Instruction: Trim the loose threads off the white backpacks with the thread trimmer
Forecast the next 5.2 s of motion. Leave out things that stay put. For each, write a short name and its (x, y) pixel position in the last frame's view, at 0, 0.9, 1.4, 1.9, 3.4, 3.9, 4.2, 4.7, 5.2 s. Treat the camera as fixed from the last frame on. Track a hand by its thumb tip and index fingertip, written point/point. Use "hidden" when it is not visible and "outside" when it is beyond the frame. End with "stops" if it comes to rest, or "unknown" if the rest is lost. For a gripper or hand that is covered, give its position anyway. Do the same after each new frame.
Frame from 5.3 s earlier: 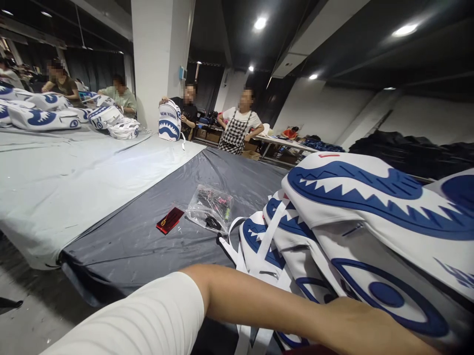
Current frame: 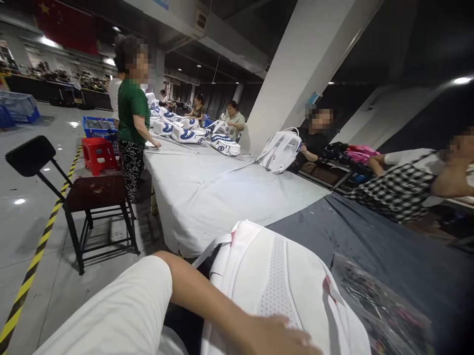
white backpack with blue shark print: (281, 296) (284, 307) (296, 325) (279, 300) (297, 309) (288, 304) (287, 312) (320, 349) (316, 341)
green pen-shaped thread trimmer: hidden hidden outside (302, 340) (357, 351) outside outside outside outside
left hand: outside outside (331, 343)/(312, 351) (301, 352)/(298, 352) (324, 324)/(311, 299) (328, 321)/(312, 294) (329, 320)/(308, 297) (304, 276)/(301, 270) (318, 321)/(310, 319)

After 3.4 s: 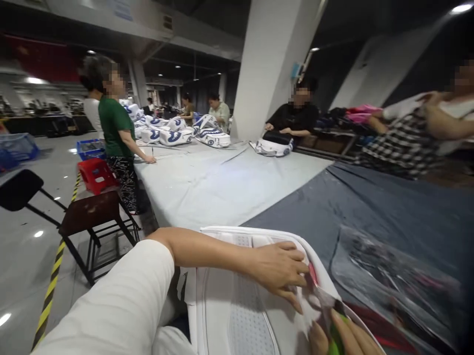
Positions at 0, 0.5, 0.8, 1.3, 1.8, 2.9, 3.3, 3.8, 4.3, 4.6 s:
white backpack with blue shark print: (259, 301) (254, 295) (254, 303) (264, 333) (263, 327) (263, 312) (255, 301) (261, 290) (258, 286) (259, 286)
green pen-shaped thread trimmer: (337, 333) (337, 340) (337, 343) (337, 350) outside (354, 353) outside outside outside outside
left hand: (303, 309)/(293, 283) (307, 305)/(293, 278) (309, 303)/(290, 282) (279, 261)/(278, 254) (301, 306)/(294, 305) (290, 321)/(281, 322) (285, 326)/(287, 317) (296, 323)/(284, 315) stops

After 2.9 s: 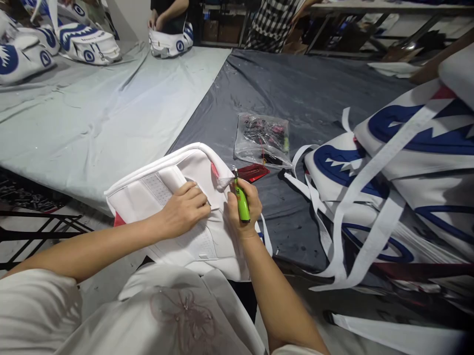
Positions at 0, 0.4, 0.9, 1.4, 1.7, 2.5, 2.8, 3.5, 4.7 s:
white backpack with blue shark print: (189, 217) (186, 211) (186, 202) (183, 201) (183, 200) (179, 206) (179, 210) (180, 212) (181, 226)
green pen-shaped thread trimmer: (241, 200) (271, 228) (251, 213) (247, 210) (243, 206) (244, 205) (246, 205) (241, 206) (243, 214)
left hand: (207, 209)/(203, 213) (208, 212)/(208, 206) (212, 206)/(205, 207) (212, 206)/(206, 206) (213, 206)/(206, 207) (212, 205)/(206, 207) (212, 205)/(206, 207) (211, 205)/(206, 205) (202, 187)/(218, 157)
right hand: (230, 194)/(236, 182) (242, 206)/(246, 200) (233, 203)/(233, 208) (229, 201)/(230, 207) (229, 200)/(229, 207) (228, 198)/(229, 206) (228, 199)/(229, 206) (227, 197)/(228, 205) (227, 209)/(223, 201)

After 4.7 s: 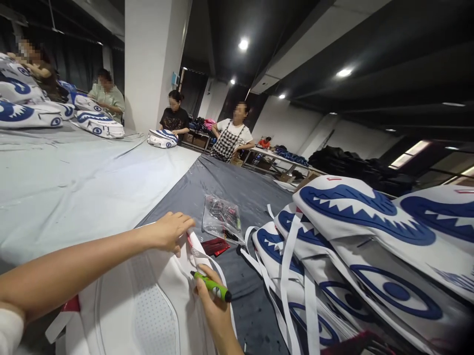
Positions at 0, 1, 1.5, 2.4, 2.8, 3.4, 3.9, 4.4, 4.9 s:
white backpack with blue shark print: (152, 301) (146, 312) (149, 306) (151, 305) (150, 296) (152, 294) (152, 294) stops
green pen-shaped thread trimmer: (212, 285) (168, 296) (185, 265) (179, 245) (180, 245) (195, 259) (178, 266) (178, 268) (174, 268)
left hand: (179, 254)/(194, 229) (160, 251)/(182, 220) (156, 249)/(182, 220) (156, 242)/(172, 214) (157, 244)/(174, 214) (164, 248)/(180, 218) (165, 245)/(179, 219) stops
right hand: (199, 279)/(196, 271) (161, 285)/(155, 276) (172, 262)/(174, 244) (170, 253)/(177, 229) (175, 256)/(178, 229) (183, 257)/(190, 241) (172, 269)/(167, 261) stops

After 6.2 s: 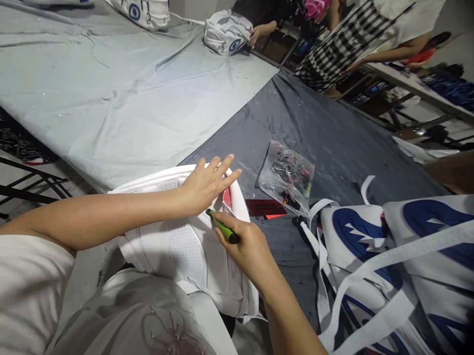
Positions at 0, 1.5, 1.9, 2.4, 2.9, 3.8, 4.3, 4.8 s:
white backpack with blue shark print: (191, 240) (178, 241) (175, 253) (192, 252) (183, 250) (181, 238) (179, 239) (179, 242)
green pen-shaped thread trimmer: (222, 226) (215, 230) (205, 232) (229, 229) (208, 163) (203, 154) (226, 183) (198, 199)
left hand: (214, 192)/(239, 171) (198, 196)/(235, 170) (179, 193)/(225, 154) (194, 187)/(211, 155) (174, 193)/(191, 148) (176, 180)/(188, 148) (180, 181)/(183, 160) (181, 180)/(182, 161)
right hand: (219, 229)/(209, 217) (215, 232)/(207, 226) (201, 236)/(197, 222) (218, 229)/(215, 210) (183, 185)/(194, 158) (187, 180)/(192, 154) (212, 187)/(218, 161) (190, 200)/(185, 192)

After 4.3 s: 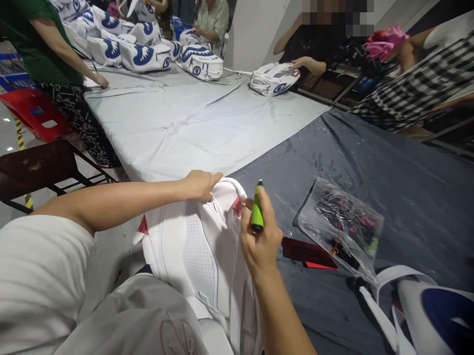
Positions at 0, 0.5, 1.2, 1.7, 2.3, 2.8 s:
green pen-shaped thread trimmer: (257, 208) (227, 218) (221, 219) (217, 218) (220, 222) (222, 222)
right hand: (243, 209)/(252, 187) (219, 218)/(216, 210) (220, 223)/(213, 211) (219, 223)/(209, 209) (221, 225)/(209, 211) (222, 227)/(208, 211)

